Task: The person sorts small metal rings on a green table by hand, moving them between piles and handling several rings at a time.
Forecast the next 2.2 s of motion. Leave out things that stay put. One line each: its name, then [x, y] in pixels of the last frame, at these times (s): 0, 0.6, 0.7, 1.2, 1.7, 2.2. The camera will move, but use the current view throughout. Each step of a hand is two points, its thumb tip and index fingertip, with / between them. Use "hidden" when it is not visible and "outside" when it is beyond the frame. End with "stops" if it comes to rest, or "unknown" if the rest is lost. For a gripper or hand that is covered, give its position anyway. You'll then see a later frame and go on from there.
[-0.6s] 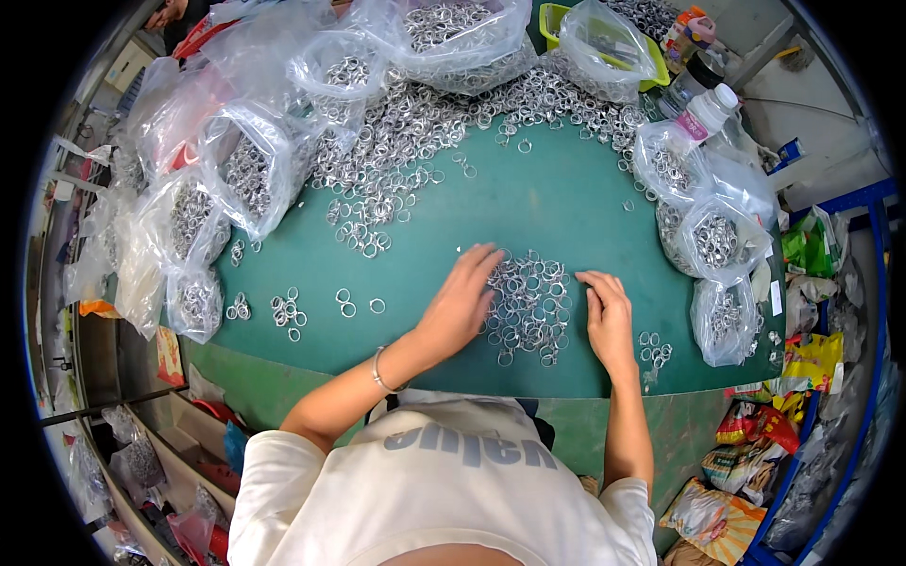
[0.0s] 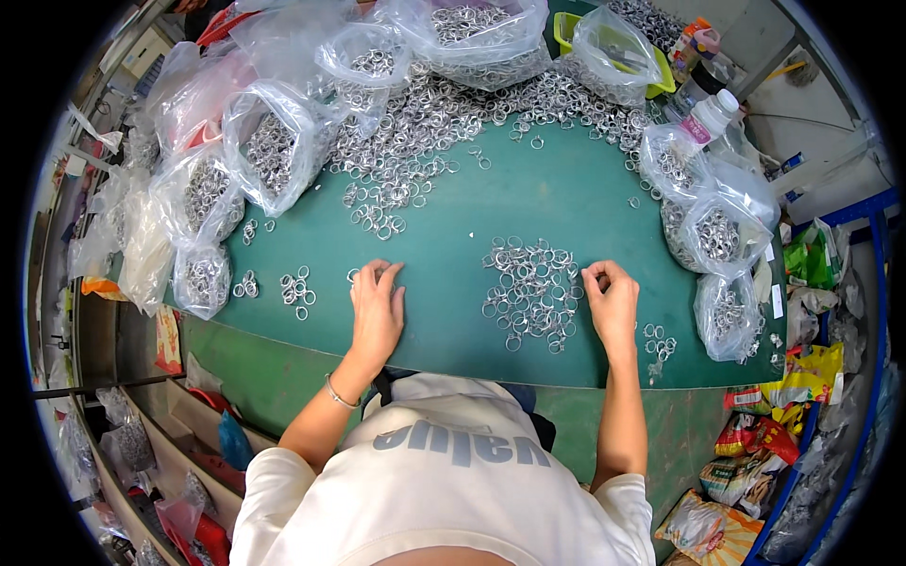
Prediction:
small silver metal ring: [585, 273] [593, 272] [622, 260] hidden hidden hidden
small silver metal ring: [389, 286] [389, 286] [389, 286] [389, 286] [420, 290] [479, 290]
left hand: [399, 291]/[399, 266] [397, 290]/[399, 269] [396, 291]/[397, 269] [389, 291]/[390, 271] [414, 292]/[423, 279] [470, 291]/[483, 274]
right hand: [582, 277]/[588, 277] [600, 276]/[597, 277] [629, 268]/[627, 267] [694, 195]/[700, 188] [552, 279]/[555, 256] [576, 309]/[582, 292]

